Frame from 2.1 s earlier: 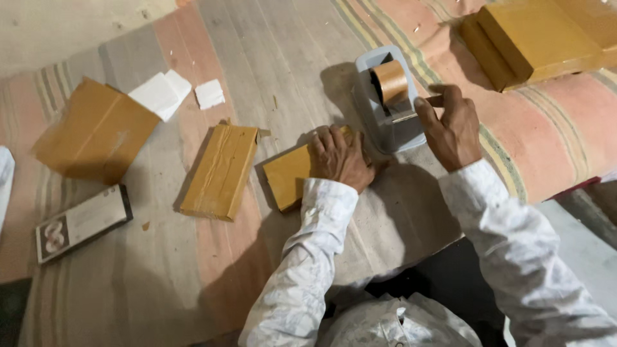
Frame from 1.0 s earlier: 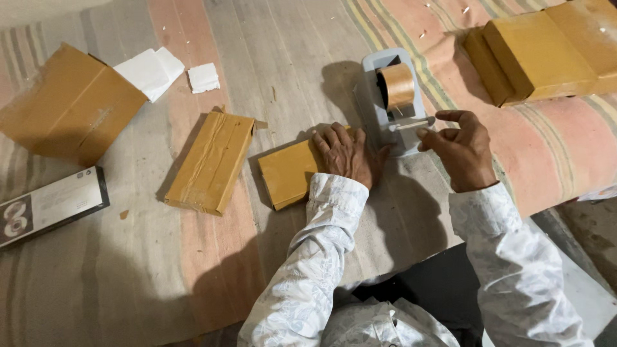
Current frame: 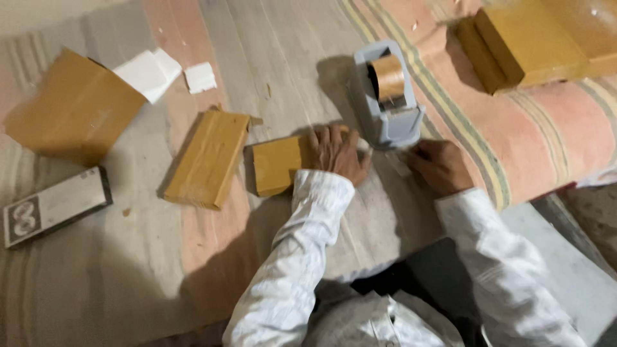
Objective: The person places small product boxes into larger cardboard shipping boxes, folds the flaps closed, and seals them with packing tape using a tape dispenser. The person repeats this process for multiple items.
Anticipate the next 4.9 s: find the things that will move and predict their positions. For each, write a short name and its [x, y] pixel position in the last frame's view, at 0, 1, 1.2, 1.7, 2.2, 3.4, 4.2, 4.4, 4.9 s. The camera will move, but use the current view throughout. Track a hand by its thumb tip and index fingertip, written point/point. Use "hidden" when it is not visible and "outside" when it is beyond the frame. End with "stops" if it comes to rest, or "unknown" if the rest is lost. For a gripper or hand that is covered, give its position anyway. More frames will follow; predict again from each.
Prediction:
flat taped brown cardboard box: [301, 161] [293, 167] [297, 170] [327, 148] [297, 154] [300, 158] [314, 141] [331, 148] [299, 160]
left hand: [367, 153]/[352, 130] [349, 194]/[294, 155] [341, 209]/[302, 146] [340, 177]/[293, 130] [315, 146]/[265, 119] [317, 121]/[305, 123] [301, 105]/[287, 116] [272, 133]/[275, 135] [247, 157]/[252, 147]
right hand: [405, 154]/[410, 160] [340, 175]/[343, 138] [368, 199]/[372, 148] [346, 176]/[361, 136] [324, 142]/[317, 105] [334, 116]/[332, 116] [319, 110]/[322, 110] [286, 132]/[294, 126] [334, 121]/[334, 122]

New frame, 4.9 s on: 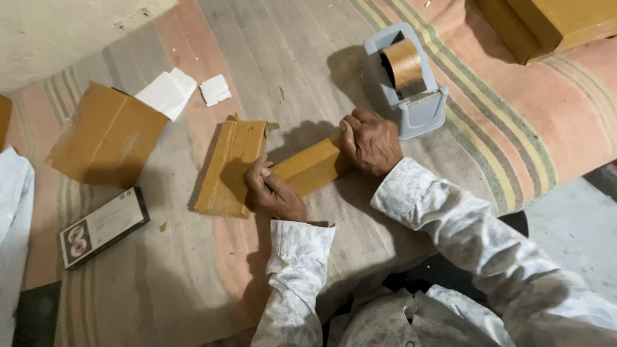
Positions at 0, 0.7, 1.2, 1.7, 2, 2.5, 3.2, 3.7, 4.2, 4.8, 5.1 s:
flat taped brown cardboard box: [314, 166] [313, 146] [308, 148] [313, 149] [313, 153] [315, 150] [329, 155] [332, 155] [332, 153] [334, 146] [327, 155]
left hand: [264, 169]/[269, 159] [325, 177]/[290, 133] [323, 174]/[289, 137] [308, 155]/[290, 135] [310, 151]/[289, 135] [300, 146]/[283, 147] [316, 150]/[303, 143] [332, 150]/[303, 144] [333, 150]/[298, 135] [334, 175]/[308, 146] [314, 141]/[288, 137]
right hand: [343, 125]/[344, 126] [315, 146]/[326, 111] [311, 153]/[317, 122] [321, 174]/[320, 126] [308, 152]/[325, 121] [317, 141]/[337, 123] [338, 135]/[351, 124] [339, 136]/[350, 125] [341, 132]/[354, 120] [354, 162]/[354, 129] [340, 127]/[355, 111]

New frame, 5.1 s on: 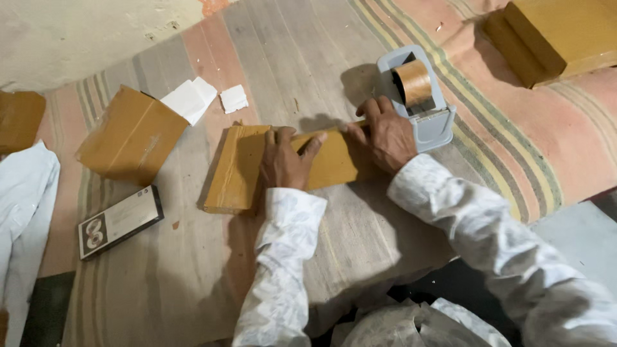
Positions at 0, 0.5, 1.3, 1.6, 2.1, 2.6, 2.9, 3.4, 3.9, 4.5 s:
flat taped brown cardboard box: [335, 156] [337, 154] [332, 155] [333, 152] [333, 158] [338, 150] [335, 152] [334, 163] [330, 172] outside
left hand: [323, 142]/[298, 137] [312, 147]/[305, 137] [327, 145]/[310, 133] [316, 132]/[309, 135] [335, 161]/[313, 133] [339, 180]/[319, 146] [326, 156]/[310, 143] [308, 156]/[303, 149] [282, 162]/[283, 156] [290, 152]/[299, 152]
right hand: [349, 130]/[365, 115] [356, 135]/[359, 114] [338, 145]/[348, 125] [338, 127]/[355, 121] [339, 136]/[350, 122] [341, 178]/[340, 142] [348, 152]/[360, 135] [353, 144]/[355, 130] [355, 204]/[346, 143] outside

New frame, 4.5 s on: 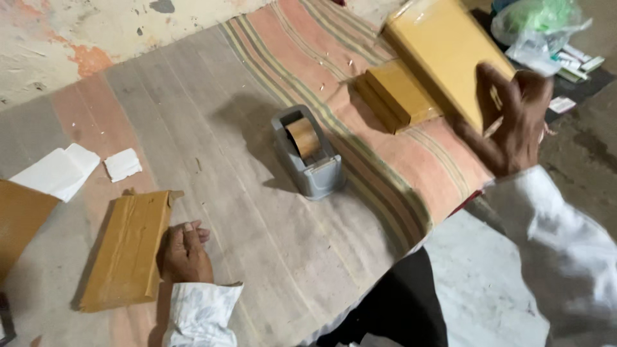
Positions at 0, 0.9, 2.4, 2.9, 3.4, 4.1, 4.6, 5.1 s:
flat brown cardboard box with torn end: [127, 251] [127, 251] [211, 238] [201, 247] [201, 247] [187, 235] [134, 264] [163, 262]
black and white smartwatch product box: outside outside outside [80, 281] [247, 264] [255, 265] [256, 196] [257, 201]
left hand: [188, 226]/[200, 224] [197, 236]/[199, 240] [10, 346]/outside [128, 278]/[87, 250] [302, 283]/[276, 218] [183, 254]/[167, 238] [154, 235]/[120, 235] [192, 280]/[163, 209]
right hand: [451, 125]/[486, 79] [357, 217]/[360, 188] [270, 258]/[271, 229] [274, 260]/[267, 236] [294, 255]/[287, 225] [297, 239]/[293, 218] [282, 227]/[299, 195] [282, 235]/[283, 220]

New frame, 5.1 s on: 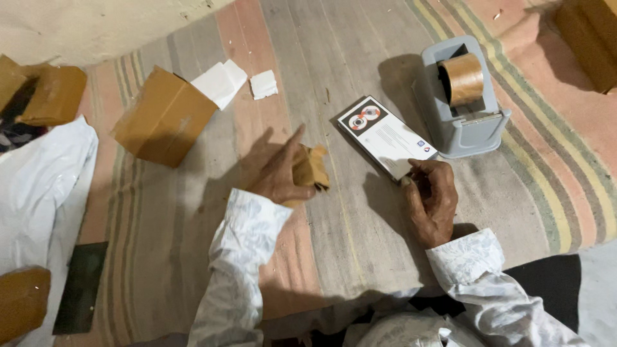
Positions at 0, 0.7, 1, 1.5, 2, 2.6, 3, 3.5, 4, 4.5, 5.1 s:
flat brown cardboard box with torn end: [289, 173] [288, 101] stops
black and white smartwatch product box: [387, 138] [392, 138] [392, 138] [392, 138] [392, 138] [392, 138] [392, 138] [400, 134] [507, 137] [403, 157] [368, 168]
larger brown cardboard box with flaps: [165, 117] [165, 117] [174, 118] [192, 124] [195, 131] [213, 165] [314, 151] [320, 149] [338, 169] [346, 175] [360, 182]
left hand: [311, 196]/[298, 126] [214, 95]/[176, 76] [190, 131]/[146, 114] [196, 136]/[163, 115] [200, 148]/[179, 134] [208, 238]/[206, 239] [290, 191]/[288, 189] [301, 186]/[301, 188] [322, 197]/[318, 159] [328, 196]/[306, 152] [323, 193]/[301, 146]
right hand: [407, 180]/[413, 165] [400, 191]/[398, 179] [395, 191]/[392, 181] [395, 188]/[392, 177] [399, 192]/[395, 180] [401, 189]/[398, 181] [416, 186]/[418, 170] [402, 168]/[428, 139] [530, 148]/[515, 149] [421, 165]/[433, 142] [387, 158]/[414, 119]

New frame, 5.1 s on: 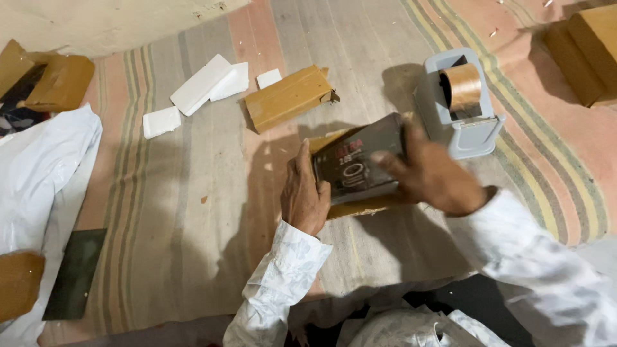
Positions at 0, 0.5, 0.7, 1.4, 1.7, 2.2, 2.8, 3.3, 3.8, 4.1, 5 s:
black and white smartwatch product box: [364, 160] [374, 169] [372, 165] [371, 165] [374, 164] [368, 164] hidden hidden hidden hidden hidden
larger brown cardboard box with flaps: [357, 173] [368, 173] [370, 170] [368, 158] [369, 157] [366, 162] [370, 167] [382, 165] [378, 149] [374, 150] [365, 150]
left hand: [321, 185]/[302, 139] [340, 196]/[342, 157] [346, 194]/[349, 163] [373, 192]/[387, 155] [371, 188]/[385, 159] [339, 172]/[324, 157] [383, 190]/[348, 146] [358, 151]/[364, 132] [414, 162]/[377, 129] [427, 187]/[378, 135] [458, 141]/[391, 114]
right hand: [384, 150]/[408, 117] [405, 159]/[418, 131] [417, 164]/[415, 145] [416, 163]/[428, 114] [417, 164]/[433, 117] [428, 188]/[412, 163] [412, 159]/[424, 128] [401, 175]/[416, 151] [389, 196]/[422, 151] [468, 172]/[490, 147] [450, 101]/[480, 79]

